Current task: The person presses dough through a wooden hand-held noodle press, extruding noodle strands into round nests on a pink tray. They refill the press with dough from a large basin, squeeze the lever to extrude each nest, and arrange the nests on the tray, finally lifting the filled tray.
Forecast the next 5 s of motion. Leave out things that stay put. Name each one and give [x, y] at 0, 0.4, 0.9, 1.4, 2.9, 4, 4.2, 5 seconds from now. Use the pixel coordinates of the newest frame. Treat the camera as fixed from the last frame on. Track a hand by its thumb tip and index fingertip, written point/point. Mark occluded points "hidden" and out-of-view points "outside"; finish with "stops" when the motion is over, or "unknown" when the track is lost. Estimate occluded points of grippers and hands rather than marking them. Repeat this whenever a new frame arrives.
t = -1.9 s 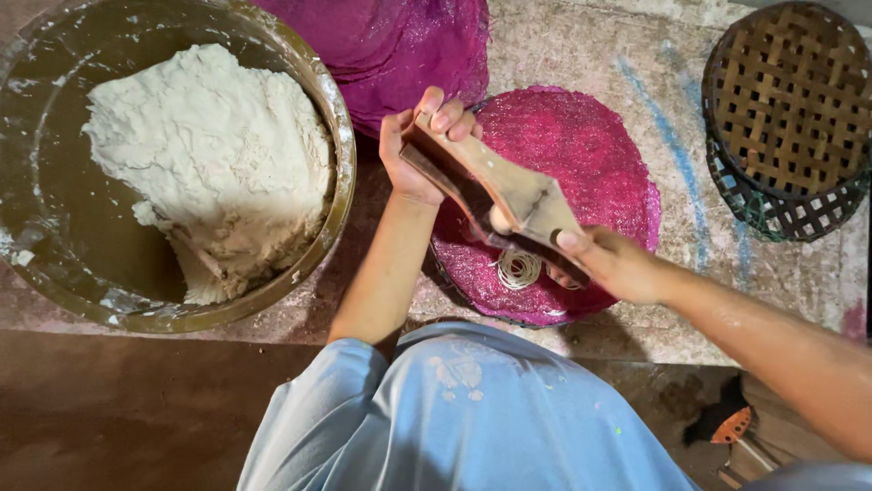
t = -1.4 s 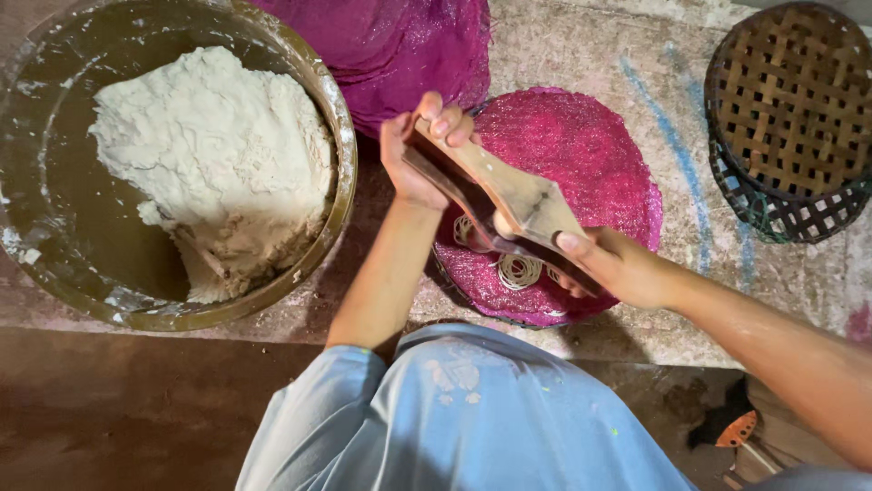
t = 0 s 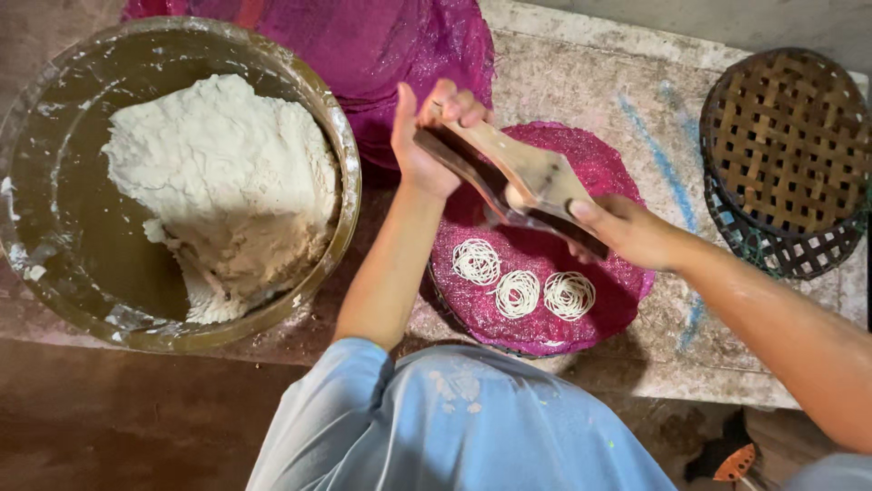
wooden noodle press: [520, 184] [517, 164] [515, 149] [530, 137] [555, 113] [598, 153] [594, 127] [611, 123]
left hand: [394, 79]/[437, 102] [392, 73]/[432, 97] [396, 59]/[441, 79] [465, 168]/[462, 150] [464, 18]/[494, 45] [517, 23]/[556, 57] [522, 3]/[547, 47] [540, 12]/[561, 44]
right hand: [575, 205]/[573, 247] [567, 187]/[573, 221] [570, 177]/[579, 208] [573, 180]/[570, 203] [607, 142]/[602, 158] [643, 177]/[629, 226] [640, 159]/[630, 183] [656, 148]/[652, 167]

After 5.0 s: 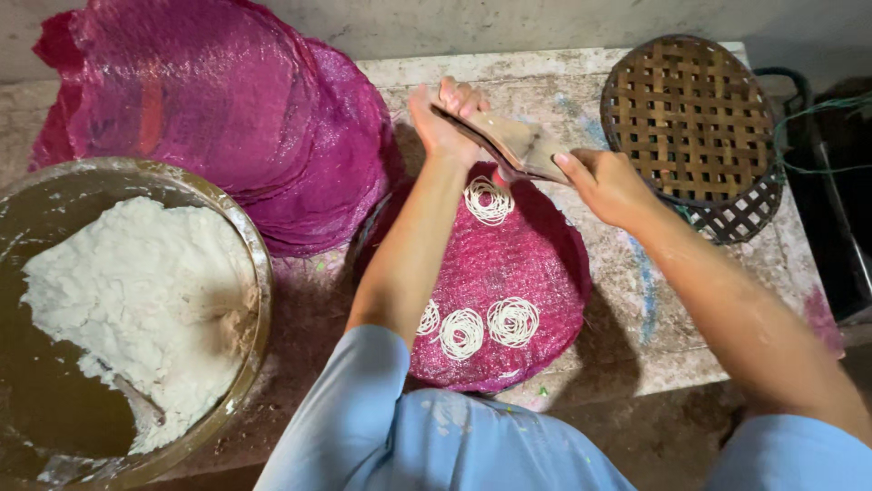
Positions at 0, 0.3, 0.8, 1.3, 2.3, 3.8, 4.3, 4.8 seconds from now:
wooden noodle press: [514, 146] [518, 138] [560, 142] [196, 198] [153, 142] [186, 274] [158, 296] [138, 310]
left hand: [415, 67]/[443, 90] [469, 106]/[513, 146] [462, 193]/[463, 134] outside/[41, 151] [179, 279]/[130, 220] [199, 329]/[208, 303] [180, 340]/[166, 316] [161, 344]/[145, 330]
right hand: [562, 158]/[570, 174] [567, 157]/[571, 186] [605, 178]/[554, 225] [274, 206]/[311, 211] [207, 191]/[235, 215] [219, 285]/[135, 282] [231, 318]/[150, 322] [230, 343]/[146, 346]

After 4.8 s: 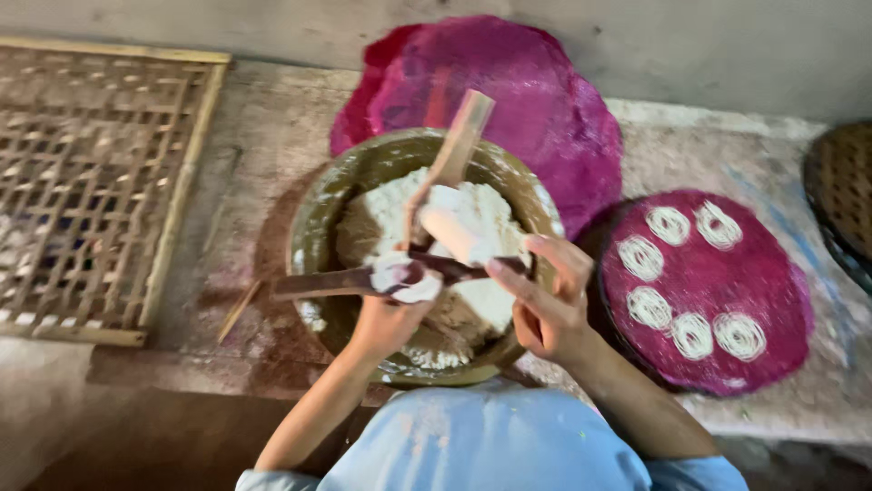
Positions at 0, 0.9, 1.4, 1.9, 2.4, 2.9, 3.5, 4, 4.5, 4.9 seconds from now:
wooden noodle press: [425, 252] [316, 264] [321, 263] [401, 240] [349, 230] [322, 244] [342, 221] [425, 225] [400, 192] [390, 184]
thin wooden dough spatula: hidden [406, 321] [406, 321] [400, 303] [393, 286] [387, 269] [468, 314] [460, 251] [466, 241] [483, 240]
white noodle nest: [718, 225] [693, 228] [704, 222] [421, 253] hidden hidden hidden hidden hidden hidden
left hand: [435, 285]/[425, 270] [348, 278]/[313, 261] [352, 266]/[316, 254] [416, 260]/[403, 229] [379, 248]/[332, 204] [342, 250]/[293, 214] [366, 238]/[327, 199] [433, 261]/[418, 212] [404, 226]/[383, 177] [405, 219]/[391, 177]
right hand: [525, 290]/[494, 271] [684, 223]/[697, 216] [700, 213]/[706, 204] [461, 264]/[443, 236] [428, 305]/[429, 294] [416, 281]/[404, 252] [494, 316]/[472, 308] [499, 251]/[503, 247] [473, 255]/[462, 225] [485, 251]/[482, 226]

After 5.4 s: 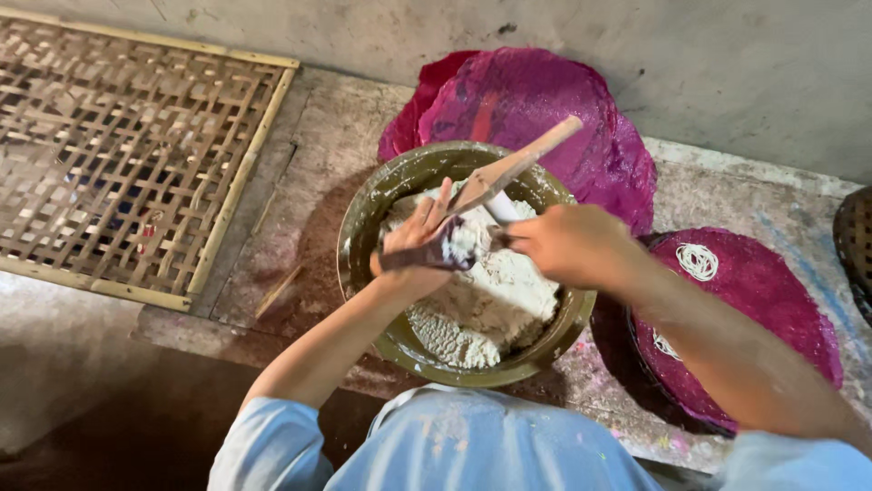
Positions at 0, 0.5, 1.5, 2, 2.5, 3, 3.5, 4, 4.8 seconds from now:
wooden noodle press: [461, 222] [439, 232] [423, 203] [439, 185] [402, 184] [410, 186] [385, 164] [489, 280] [479, 301]
thin wooden dough spatula: [501, 239] [488, 239] [474, 203] [497, 247] [545, 236] [548, 202] [499, 251] hidden hidden
left hand: [462, 245]/[450, 191] [446, 257]/[442, 215] [432, 229]/[410, 173] [431, 208]/[435, 179] [406, 229]/[415, 204] [402, 244]/[420, 223] [410, 220]/[409, 206] [451, 327]/[469, 296] [475, 332]/[486, 304]
right hand: [522, 250]/[525, 249] [563, 244]/[535, 229] [521, 248]/[508, 211] [493, 264]/[493, 235] [537, 245]/[532, 222] [549, 213]/[540, 189] [497, 264]/[494, 244] [575, 237]/[589, 175] [558, 404]/[506, 357]

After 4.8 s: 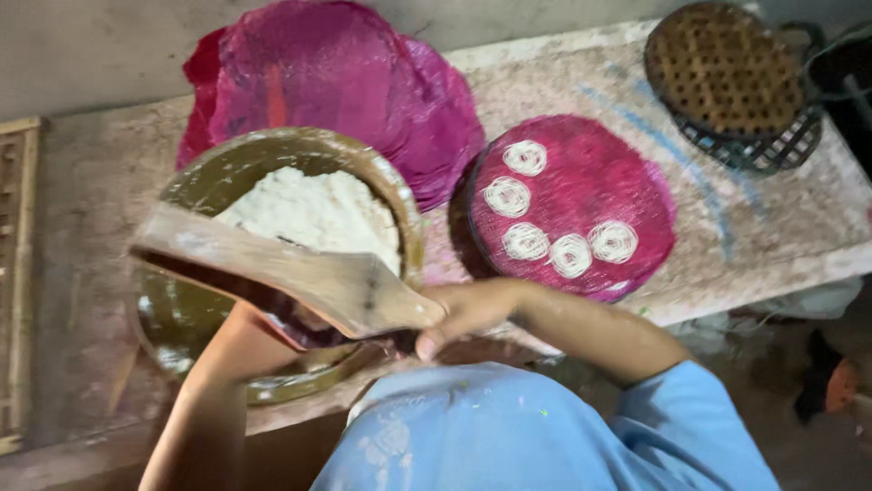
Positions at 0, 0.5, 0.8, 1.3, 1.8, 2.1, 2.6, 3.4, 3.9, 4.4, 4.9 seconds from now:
wooden noodle press: [320, 293] [647, 170] [610, 218] [573, 178] [562, 170] [576, 161] [565, 173] [634, 174] [625, 163] [625, 157] [634, 144]
left hand: [337, 323]/[334, 291] [487, 207]/[469, 179] [501, 140]/[553, 107] [479, 134]/[495, 126] [476, 123]/[492, 121] [485, 120]/[506, 114] [511, 161]/[532, 169] [530, 105]/[562, 117] [523, 102]/[549, 116] [535, 97]/[567, 101] [573, 185]/[561, 155]
right hand: [423, 358]/[377, 331] [667, 260]/[646, 234] [686, 238]/[621, 272] [634, 196]/[634, 242] [622, 188]/[632, 230] [634, 181]/[645, 218] [622, 189]/[621, 216] [689, 190]/[681, 237] [675, 178]/[686, 218] [675, 174]/[678, 206] [685, 173]/[680, 200]

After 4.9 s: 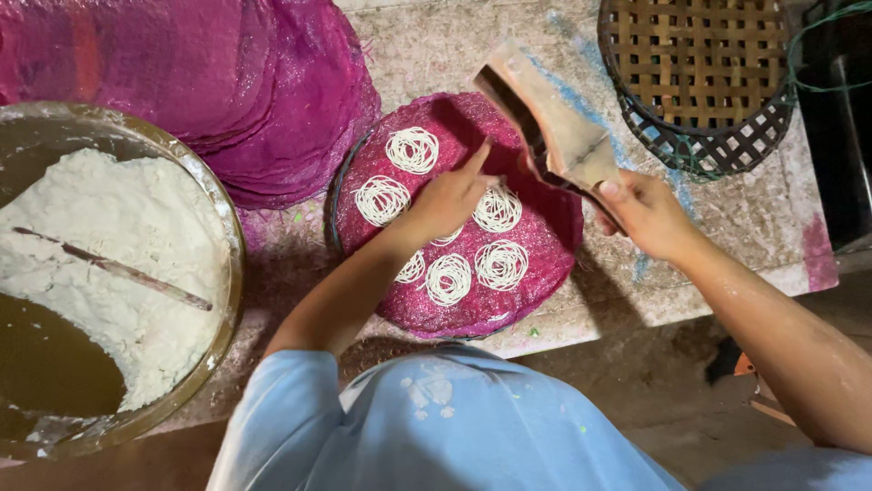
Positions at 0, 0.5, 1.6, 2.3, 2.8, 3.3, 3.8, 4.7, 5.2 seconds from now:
wooden noodle press: [559, 136] [514, 138] [503, 108] [526, 113] [534, 137] [555, 134] [566, 116] [407, 302] [197, 374]
left hand: [486, 177]/[481, 135] [378, 31]/[421, 56] [397, 40]/[447, 55] [430, 72]/[459, 70] [429, 40]/[468, 77] [441, 45]/[477, 75] [513, 73]/[545, 114] [398, 326]/[431, 280] [135, 367]/[146, 329]
right hand: [605, 183]/[599, 209] [568, 150]/[566, 201] [554, 124]/[561, 158] [583, 142]/[577, 189] [586, 152]/[585, 182] [598, 145]/[606, 180] [616, 135]/[615, 161] [500, 342]/[521, 258] [330, 391]/[339, 357]

